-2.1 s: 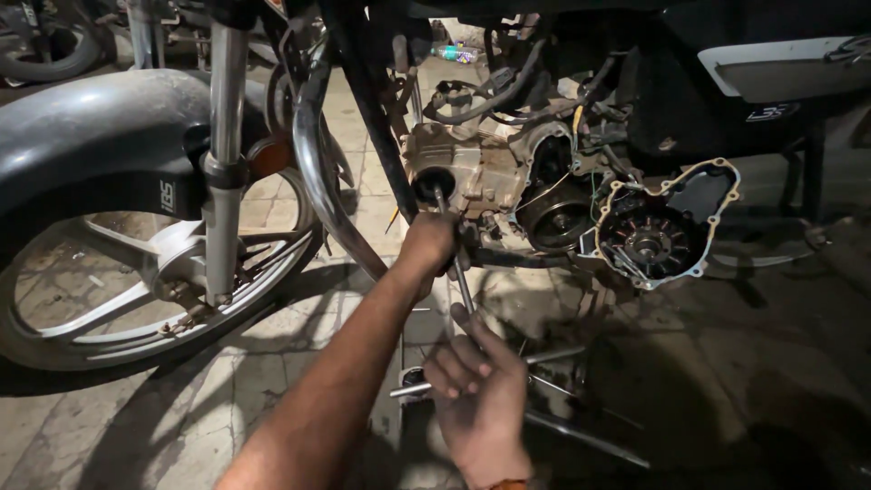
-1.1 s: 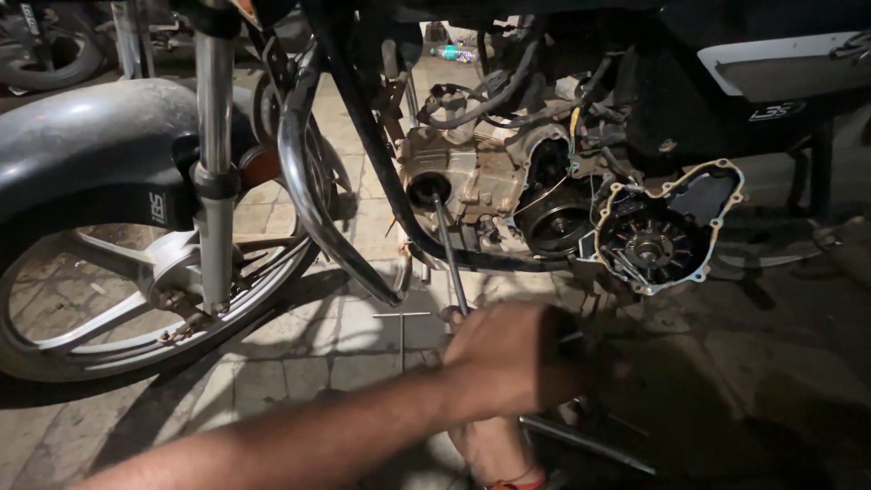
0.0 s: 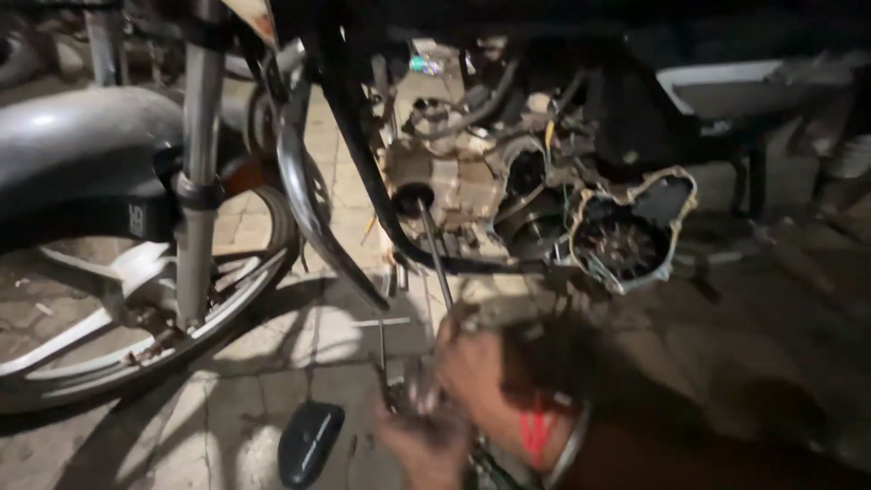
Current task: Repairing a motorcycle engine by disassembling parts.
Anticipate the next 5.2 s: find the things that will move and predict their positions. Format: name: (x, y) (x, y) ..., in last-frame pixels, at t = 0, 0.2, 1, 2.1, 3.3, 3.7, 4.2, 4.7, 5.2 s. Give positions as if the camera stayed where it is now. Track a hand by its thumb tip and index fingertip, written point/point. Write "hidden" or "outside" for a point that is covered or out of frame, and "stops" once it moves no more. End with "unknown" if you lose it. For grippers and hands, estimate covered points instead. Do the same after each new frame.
T-handle socket wrench: (445, 290) (439, 310) (421, 313) (447, 308) (421, 314) (411, 312) (417, 303) (419, 313) (428, 316)
left hand: (375, 376)/(400, 387) (398, 300)/(459, 297) (414, 245)/(425, 255) (479, 371)/(470, 377) (428, 243)/(434, 259) (411, 235)/(412, 249) (420, 235)/(406, 236) (419, 224)/(405, 215) (409, 215)/(399, 205)
right hand: (468, 362)/(467, 321) (434, 365)/(452, 344) (433, 338)/(420, 349) outside (425, 336)/(411, 344) (418, 329)/(399, 328) (424, 329)/(410, 325) (423, 336)/(429, 341) (434, 339)/(424, 335)

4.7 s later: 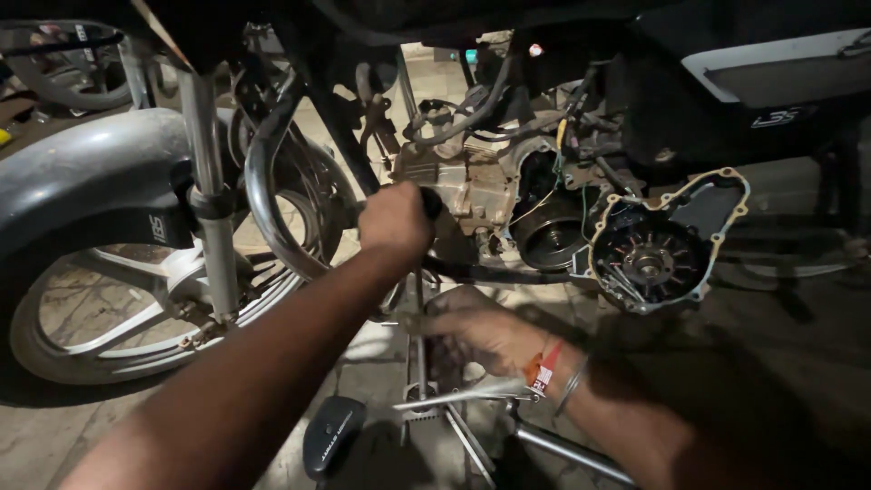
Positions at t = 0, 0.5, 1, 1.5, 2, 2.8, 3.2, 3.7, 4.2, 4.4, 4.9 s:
T-handle socket wrench: (419, 305) (435, 314) (406, 319) (428, 319) (428, 330) (413, 319) (422, 318) (426, 314) (424, 312) (425, 310) (433, 310)
left hand: (425, 218)/(413, 210) (417, 210)/(409, 200) (421, 206)/(409, 194) (420, 207)/(401, 206) (365, 218)/(382, 230) (424, 245)/(421, 255) (431, 242)/(424, 254) (433, 236)/(433, 256) (439, 218)/(424, 216) (440, 215)/(424, 210) (431, 204)/(421, 204)
right hand: (414, 326)/(425, 332) (427, 330)/(422, 326) (423, 323)/(414, 306) (431, 343)/(416, 330) (439, 344)/(430, 340) (426, 333)/(419, 334) (422, 314)/(423, 338) (421, 330)/(422, 338) (426, 319)/(425, 315) (424, 316)/(440, 317) (428, 325)/(429, 331)

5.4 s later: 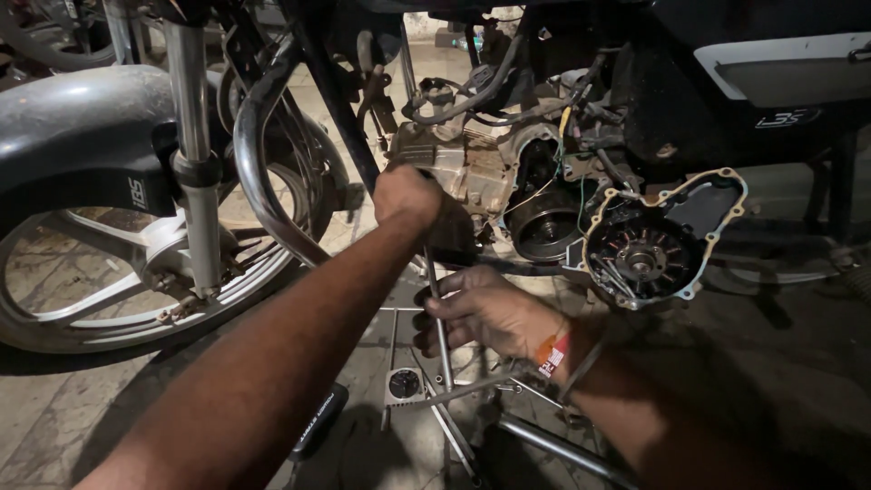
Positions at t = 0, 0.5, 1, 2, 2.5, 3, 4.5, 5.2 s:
T-handle socket wrench: (435, 294) (443, 348) (471, 469) (451, 464) stops
small dark cam sprocket: hidden hidden (395, 416) (431, 387) (376, 397) (395, 371) (452, 275) (452, 274)
left hand: (429, 184)/(418, 186) (412, 193)/(421, 210) (378, 405)/(393, 415) (447, 389)/(440, 374) (390, 394)/(384, 389) (409, 362)/(404, 360) (465, 259)/(470, 270) (467, 253)/(471, 264)
right hand: (428, 306)/(427, 304) (438, 377)/(436, 361) outside (450, 366)/(440, 372) (439, 360)/(443, 362) (427, 350)/(431, 334) (501, 218)/(510, 235) (502, 231)/(513, 233)

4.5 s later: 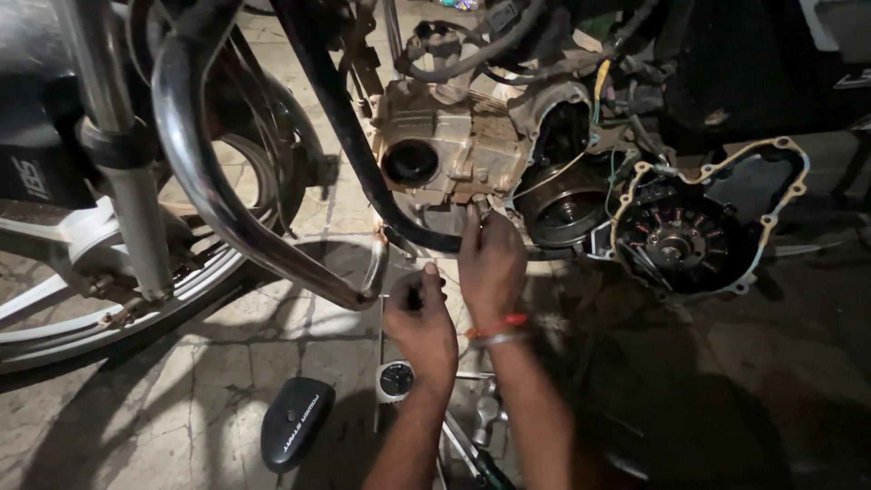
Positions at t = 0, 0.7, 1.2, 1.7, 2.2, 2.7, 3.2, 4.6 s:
small dark cam sprocket: (412, 293) (412, 294) (424, 275) hidden hidden hidden hidden hidden
left hand: (429, 266)/(435, 278) (430, 262)/(435, 273) (440, 249)/(438, 249) (479, 233)/(464, 224) (485, 239)/(473, 210) (484, 236)/(478, 209) (488, 235)/(481, 210) (497, 233)/(483, 211)
right hand: (470, 213)/(482, 233) (472, 228)/(485, 231) (469, 228)/(485, 234) (470, 231)/(486, 239) (473, 231)/(485, 242) (478, 234)/(484, 241) (479, 237)/(491, 243) (472, 232)/(484, 239)

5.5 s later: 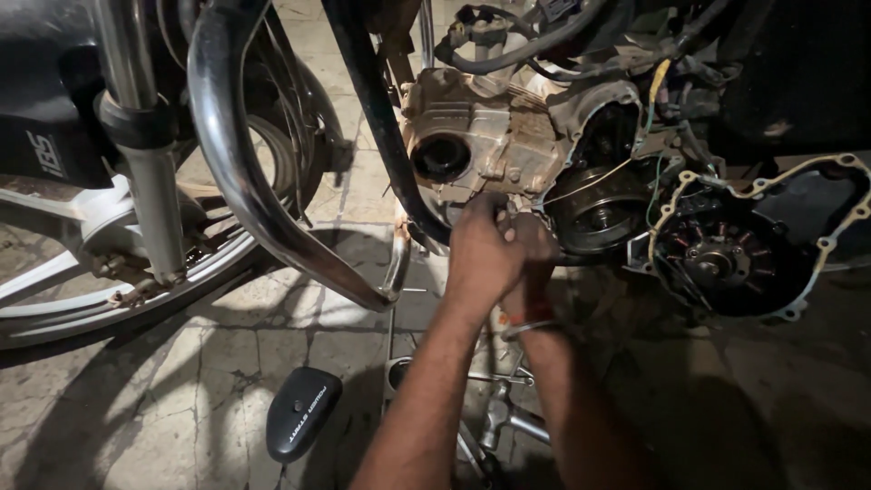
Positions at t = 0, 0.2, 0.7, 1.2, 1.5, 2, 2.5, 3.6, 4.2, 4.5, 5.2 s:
left hand: (520, 237)/(502, 199) (512, 232)/(497, 198) (512, 225)/(499, 195) (483, 208)/(489, 201) (485, 199)/(514, 196) (493, 198)/(526, 183) (502, 138)/(556, 122) (595, 177)/(593, 180) (562, 198)/(560, 202) (564, 198)/(561, 206) (552, 213)/(553, 218)
right hand: (495, 227)/(506, 231) (499, 227)/(505, 232) (504, 246)/(511, 252) (522, 264)/(531, 269) (581, 250)/(591, 259) (497, 193)/(499, 161) (490, 207)/(509, 212) (500, 207)/(509, 216) (498, 201)/(508, 215) (501, 202)/(510, 215) (509, 203)/(513, 213)

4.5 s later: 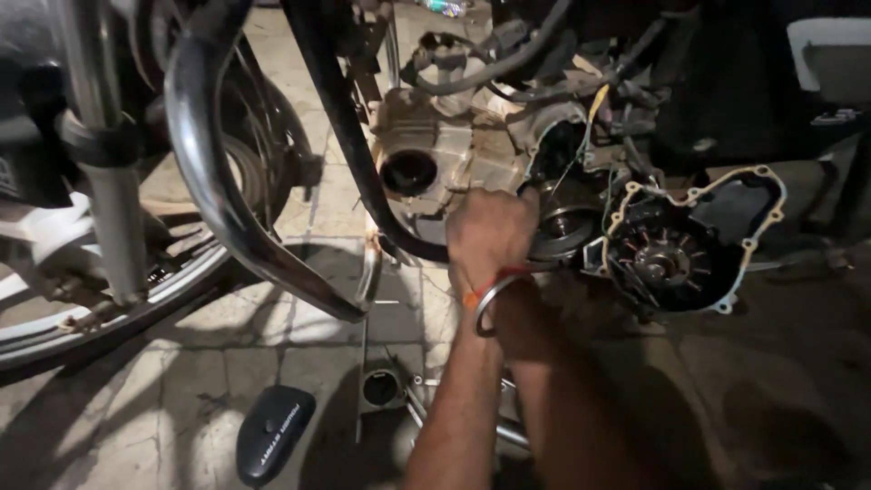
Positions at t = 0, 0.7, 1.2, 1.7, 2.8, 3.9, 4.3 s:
left hand: (513, 210)/(511, 217) (505, 224)/(507, 229) (503, 232)/(503, 234) (499, 219)/(497, 221) (477, 216)/(498, 219) (473, 218)/(488, 223) (489, 219)/(495, 222)
right hand: (456, 214)/(464, 227) (464, 215)/(468, 224) (468, 211)/(469, 210) (460, 218)/(461, 220) (496, 235)/(499, 235) (473, 237)/(478, 244) (486, 240)/(486, 244)

